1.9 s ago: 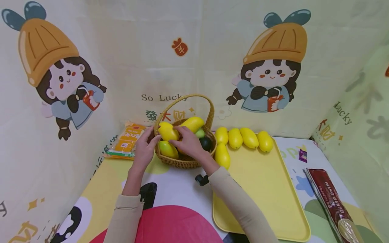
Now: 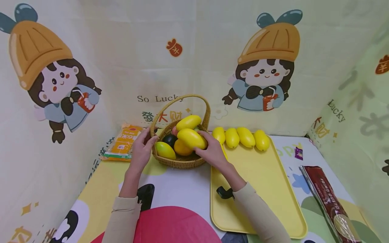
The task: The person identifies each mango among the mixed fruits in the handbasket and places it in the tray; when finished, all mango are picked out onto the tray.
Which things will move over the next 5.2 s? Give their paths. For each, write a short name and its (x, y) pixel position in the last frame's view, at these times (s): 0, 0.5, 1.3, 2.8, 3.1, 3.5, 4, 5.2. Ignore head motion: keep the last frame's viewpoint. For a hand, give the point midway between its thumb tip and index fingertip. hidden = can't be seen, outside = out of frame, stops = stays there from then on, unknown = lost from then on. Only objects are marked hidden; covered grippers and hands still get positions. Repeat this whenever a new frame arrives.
yellow mango: (192, 139) (203, 144) (225, 147) (235, 157) stops
right hand: (195, 141) (208, 146) (229, 149) (239, 158) (240, 160) (240, 158) (233, 148) (190, 127)

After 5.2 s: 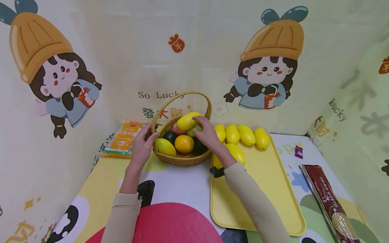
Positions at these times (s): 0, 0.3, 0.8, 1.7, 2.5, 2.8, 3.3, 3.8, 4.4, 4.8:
yellow mango: (188, 121) (186, 121) (184, 126) (184, 132) (188, 132) (186, 131) (189, 134) (196, 137) (214, 140) (229, 144)
right hand: (192, 124) (188, 120) (182, 122) (178, 127) (184, 129) (186, 129) (189, 133) (197, 137) (216, 140) (232, 145)

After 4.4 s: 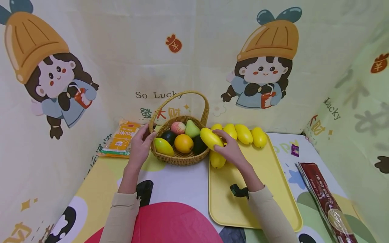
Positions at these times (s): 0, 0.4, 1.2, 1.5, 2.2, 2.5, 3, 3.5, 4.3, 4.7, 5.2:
yellow mango: (211, 139) (227, 143) (249, 151) stops
right hand: (213, 139) (229, 144) (253, 151) (253, 154) (254, 155) (253, 154) (239, 147) (215, 143) (191, 145) (180, 147) (170, 148)

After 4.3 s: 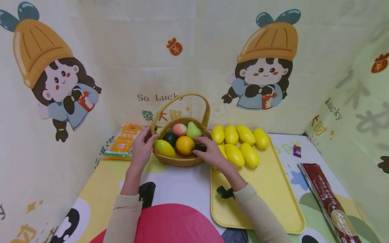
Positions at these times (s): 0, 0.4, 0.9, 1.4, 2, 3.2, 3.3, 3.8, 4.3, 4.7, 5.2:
yellow-green mango: (165, 148) (165, 148) (165, 148) (164, 148) (164, 147) (174, 144) (177, 143) (190, 143) (203, 143) (217, 145) (240, 146)
right hand: (192, 146) (181, 149) (172, 149) (165, 149) (164, 149) (175, 143) (177, 142) (190, 143) (206, 142) (220, 144) (245, 144)

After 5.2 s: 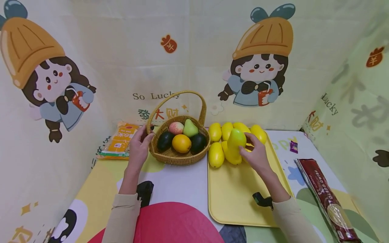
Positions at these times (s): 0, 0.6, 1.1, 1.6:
yellow-green mango: (236, 143) (260, 147) (267, 153) (262, 152)
right hand: (241, 141) (267, 145) (273, 150) (268, 146)

